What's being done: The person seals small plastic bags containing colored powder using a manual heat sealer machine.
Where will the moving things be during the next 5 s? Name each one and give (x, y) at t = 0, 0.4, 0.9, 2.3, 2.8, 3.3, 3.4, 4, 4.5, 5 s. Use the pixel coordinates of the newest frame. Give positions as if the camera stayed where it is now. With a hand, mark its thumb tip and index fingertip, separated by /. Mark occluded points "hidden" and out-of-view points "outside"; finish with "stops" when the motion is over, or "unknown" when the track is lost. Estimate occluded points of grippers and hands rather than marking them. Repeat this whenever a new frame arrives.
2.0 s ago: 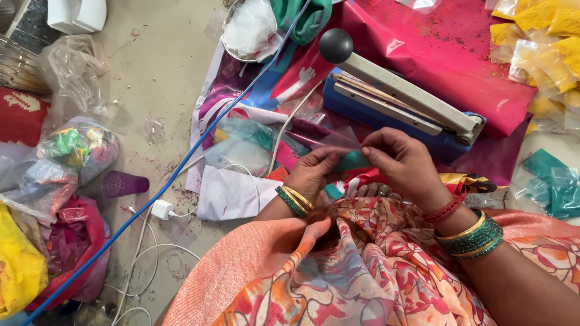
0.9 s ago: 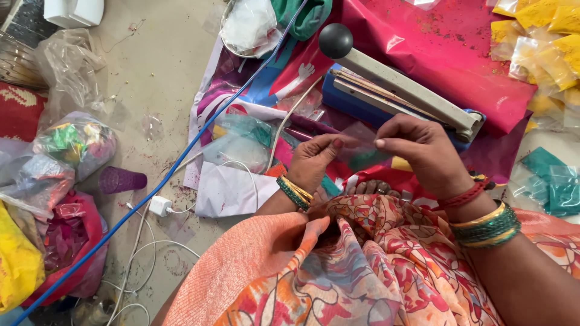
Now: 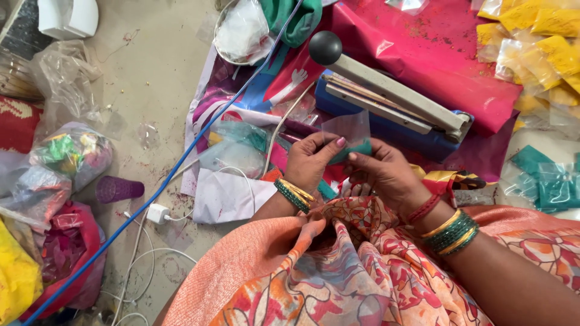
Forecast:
small clear bag of teal powder: (348, 137) (359, 133) (382, 119) (403, 119) (403, 119) (403, 119) (403, 119) (404, 119) (389, 132) (375, 144)
blue heat sealer with grey lever: (392, 101) (392, 101) (391, 101) (397, 110) (393, 109) (406, 99) stops
left hand: (340, 143)/(342, 141) (335, 109)/(322, 92) (363, 27)/(344, 18) (353, 49)/(342, 38) (365, 47)/(341, 31) (368, 21)/outside (348, 38)/(315, 11) (390, 113)/(389, 118) (375, 135)/(374, 130) (366, 150)/(366, 149)
right hand: (355, 155)/(350, 148) (365, 150)/(358, 149) (381, 133)/(376, 131) (391, 154)/(387, 153) (386, 178)/(379, 175) (391, 156)/(387, 148) (393, 153)/(388, 149) (415, 131)/(403, 133) (403, 137)/(396, 133) (389, 149)/(384, 151)

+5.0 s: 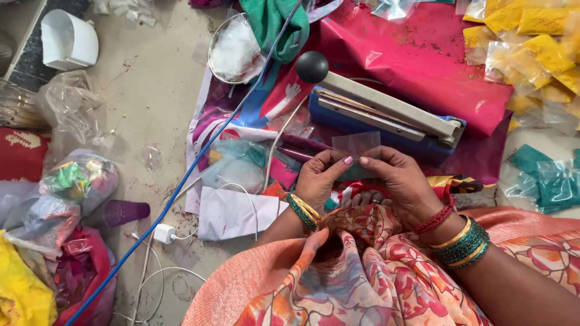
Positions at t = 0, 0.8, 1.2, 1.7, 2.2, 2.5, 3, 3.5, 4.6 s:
small clear bag of teal powder: (356, 154) (351, 163) (356, 173) (357, 175) (360, 159) hidden hidden hidden hidden
small clear bag of teal powder: (321, 203) (321, 203) (321, 203) (321, 203) (321, 203) (310, 198) (314, 197) (329, 186) (341, 166)
left hand: (347, 160)/(347, 159) (339, 168)/(337, 167) (342, 172)/(347, 174) (336, 173)/(342, 170) (320, 165)/(329, 168) (302, 179)/(305, 170) (306, 196)/(304, 174) (319, 183)/(322, 165) (332, 165)/(331, 162)
right hand: (367, 158)/(363, 160) (366, 163)/(366, 163) (369, 166)/(365, 166) (376, 167)/(379, 168) (387, 154)/(392, 155) (537, 97)/(516, 94) (543, 120)/(509, 111) (339, 192)/(326, 162) (351, 163)/(349, 161)

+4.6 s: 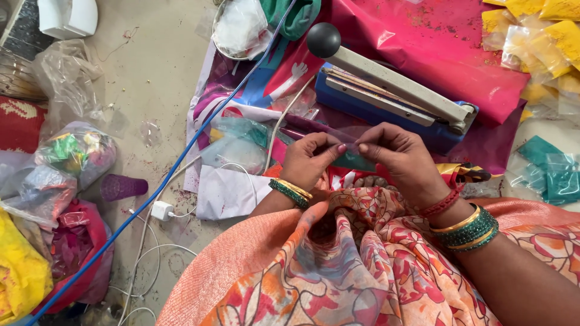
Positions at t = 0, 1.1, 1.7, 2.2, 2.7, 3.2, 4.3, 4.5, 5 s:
small clear bag of teal powder: (353, 151) (361, 137) (346, 130) (364, 119) (370, 117) (388, 111) stops
left hand: (343, 149)/(342, 146) (346, 142)/(346, 141) (332, 131)/(335, 131) (326, 61)/(312, 39) (366, 23)/(342, 15) (366, 31)/(336, 27) (359, 37)/(339, 32) (357, 38)/(339, 33) (361, 35)/(343, 21)
right hand: (363, 148)/(362, 146) (383, 134)/(376, 134) (360, 147)/(355, 145) (371, 137)/(367, 136) (375, 135)/(372, 133) (392, 123)/(389, 120) (388, 168)/(382, 155) (388, 175)/(380, 162) (384, 163)/(375, 153)

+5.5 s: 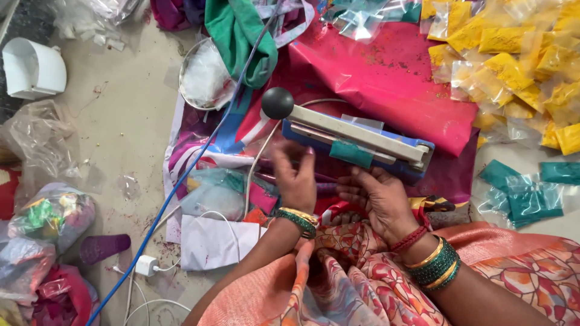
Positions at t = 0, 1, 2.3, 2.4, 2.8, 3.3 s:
small clear bag of teal powder: (354, 147) (344, 165) (325, 190) (327, 194) (331, 193) (328, 188)
left hand: (311, 148)/(297, 144) (327, 173)/(325, 169) (313, 190)/(314, 187) (314, 192)/(317, 189) (314, 194)/(326, 194) (305, 185)/(312, 189)
right hand: (359, 172)/(353, 171) (351, 172)/(347, 169) (341, 191)/(337, 187) (341, 193)/(335, 192) (343, 188)/(343, 191) (341, 185)/(342, 187)

